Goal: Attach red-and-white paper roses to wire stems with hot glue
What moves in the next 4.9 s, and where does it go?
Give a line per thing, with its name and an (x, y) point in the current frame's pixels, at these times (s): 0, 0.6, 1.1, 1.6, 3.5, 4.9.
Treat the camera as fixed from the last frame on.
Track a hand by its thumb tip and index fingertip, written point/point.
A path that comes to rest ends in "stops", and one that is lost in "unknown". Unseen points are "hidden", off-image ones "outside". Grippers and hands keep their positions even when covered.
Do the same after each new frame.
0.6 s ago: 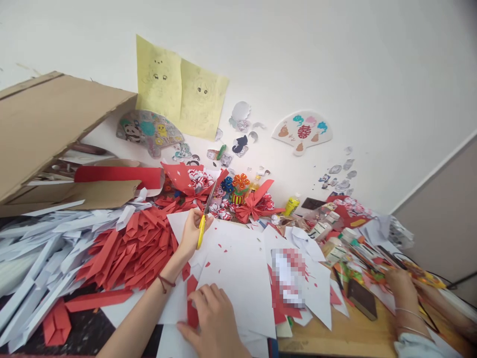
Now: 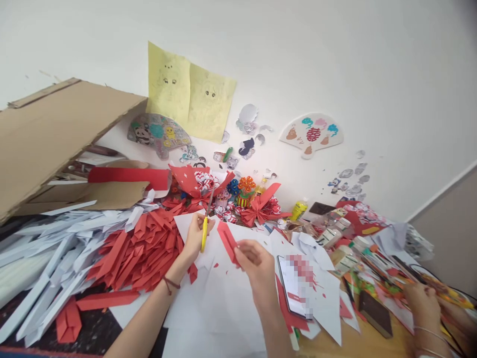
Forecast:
red and yellow scissors: (206, 217) (210, 218) (217, 222) (213, 227) (219, 227) (219, 224)
white paper sheet: (233, 280) (233, 280) (233, 280) (239, 278) (362, 279) (315, 262)
left hand: (215, 219)/(207, 221) (217, 222)/(208, 223) (223, 228)/(213, 223) (217, 228)/(208, 227) (222, 232)/(214, 229) (219, 229)/(213, 226)
right hand: (235, 247)/(234, 245) (239, 232)/(235, 230) (249, 280)/(252, 264) (266, 301)/(275, 290) (415, 301)/(419, 300) (362, 297)/(367, 291)

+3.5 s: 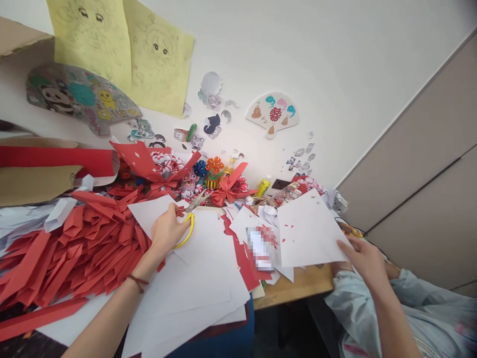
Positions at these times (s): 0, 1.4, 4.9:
red and yellow scissors: (186, 211) (185, 208) (192, 229)
white paper sheet: (309, 232) (277, 225) (200, 253)
left hand: (190, 216)/(180, 214) (186, 213)/(178, 210) (173, 231)/(177, 242)
right hand: (338, 240)/(341, 238) (309, 245)/(311, 240) (202, 194)/(204, 192)

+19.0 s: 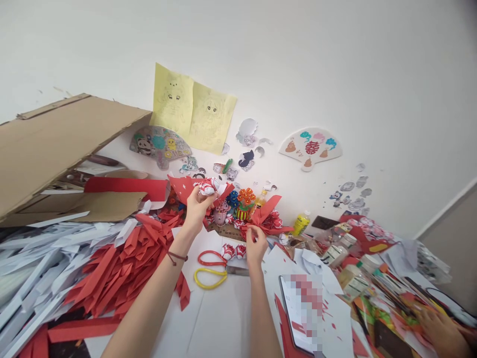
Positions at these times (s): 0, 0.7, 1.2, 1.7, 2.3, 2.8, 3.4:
large red-and-white paper rose: (207, 189) (230, 191) (233, 193) (238, 214) (245, 237) (210, 265) (210, 265)
left hand: (218, 194)/(212, 190) (232, 201)/(224, 192) (235, 204)/(225, 194) (240, 226)/(237, 200) (250, 245)/(252, 219) (211, 184)/(212, 177) (189, 170)/(190, 169)
right hand: (251, 229)/(248, 227) (227, 219)/(223, 216) (230, 224)/(224, 220) (237, 229)/(233, 228) (254, 242)/(245, 240) (245, 283)/(237, 280) (214, 222)/(211, 216)

